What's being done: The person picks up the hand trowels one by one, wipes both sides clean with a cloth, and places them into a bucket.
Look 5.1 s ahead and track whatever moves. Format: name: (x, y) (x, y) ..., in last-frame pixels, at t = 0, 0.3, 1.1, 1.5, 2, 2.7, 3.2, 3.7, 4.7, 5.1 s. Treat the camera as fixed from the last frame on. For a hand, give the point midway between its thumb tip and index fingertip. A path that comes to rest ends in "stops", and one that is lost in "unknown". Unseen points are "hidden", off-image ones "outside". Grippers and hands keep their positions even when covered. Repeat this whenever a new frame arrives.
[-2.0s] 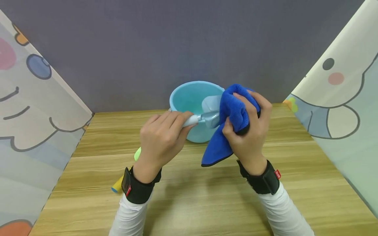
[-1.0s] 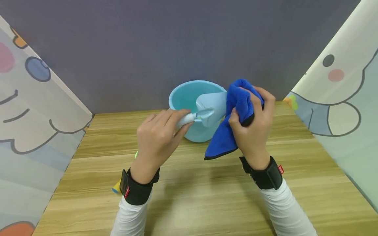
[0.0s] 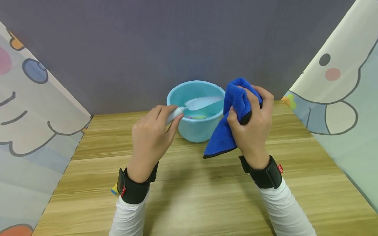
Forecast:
light blue trowel: (190, 106) (188, 103) (207, 99) (215, 98) (215, 98) (217, 98) (193, 125) (194, 124) (202, 113) (204, 112)
blue cloth: (233, 113) (234, 113) (204, 128) (205, 128) (206, 126) (207, 124) (209, 122) (211, 121) (222, 114) (234, 111)
left hand: (177, 111) (177, 109) (186, 119) (189, 128) (189, 128) (191, 125) (193, 123) stops
right hand: (238, 97) (239, 98) (199, 125) (200, 124) (201, 122) (203, 120) (205, 117) (207, 115) (218, 106) (234, 99)

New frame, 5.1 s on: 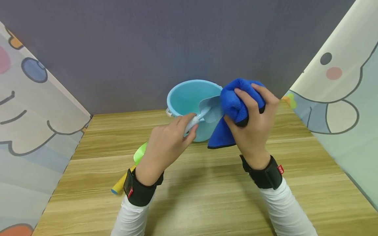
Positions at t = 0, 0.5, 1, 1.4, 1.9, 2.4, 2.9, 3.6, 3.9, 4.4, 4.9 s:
light blue trowel: (204, 111) (198, 109) (193, 106) (196, 109) (199, 113) (193, 122) (198, 119) (206, 116) (208, 116) (204, 114) (204, 114)
blue cloth: (234, 110) (239, 109) (241, 108) (237, 113) (218, 124) (212, 126) (217, 124) (226, 120) (231, 118) (237, 115) (241, 113)
left hand: (194, 121) (188, 117) (183, 112) (187, 114) (191, 115) (192, 115) (194, 116) (194, 116) (193, 115) (189, 113) (189, 113)
right hand: (234, 98) (242, 95) (245, 95) (239, 100) (213, 117) (207, 121) (213, 117) (223, 109) (229, 105) (236, 100) (242, 98)

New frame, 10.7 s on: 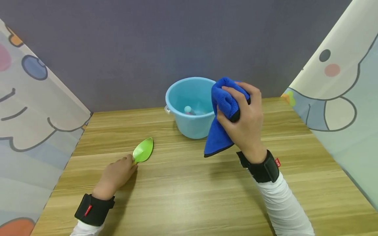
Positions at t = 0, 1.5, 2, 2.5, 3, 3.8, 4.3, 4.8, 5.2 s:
green trowel with yellow handle: hidden (159, 126) (185, 107) (207, 88) (212, 90) (216, 88) (223, 86) (197, 109) (196, 105)
blue cloth: hidden (224, 112) (219, 115) (205, 116) (204, 119) (207, 118) (209, 113) (213, 111) (221, 107)

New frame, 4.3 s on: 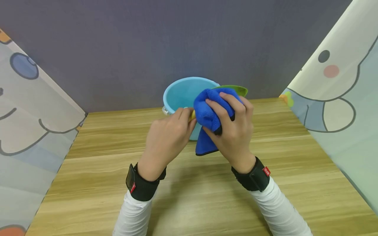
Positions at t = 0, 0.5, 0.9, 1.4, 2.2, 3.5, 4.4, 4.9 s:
green trowel with yellow handle: (224, 87) (197, 111) (197, 107) (193, 108) (183, 105) (198, 95) (189, 115) (194, 114)
blue cloth: (210, 116) (214, 113) (223, 110) (231, 108) (229, 108) (198, 124) (206, 123) (210, 121)
left hand: (192, 117) (193, 117) (189, 115) (186, 115) (177, 111) (180, 112) (188, 114) (188, 114)
right hand: (206, 109) (211, 105) (221, 99) (231, 96) (229, 97) (193, 123) (203, 116) (207, 113)

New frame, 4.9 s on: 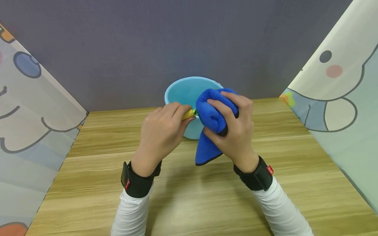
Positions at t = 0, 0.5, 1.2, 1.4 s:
blue cloth: (212, 119) (217, 116) (226, 111) (227, 112)
right hand: (209, 111) (215, 106) (224, 99) (225, 98)

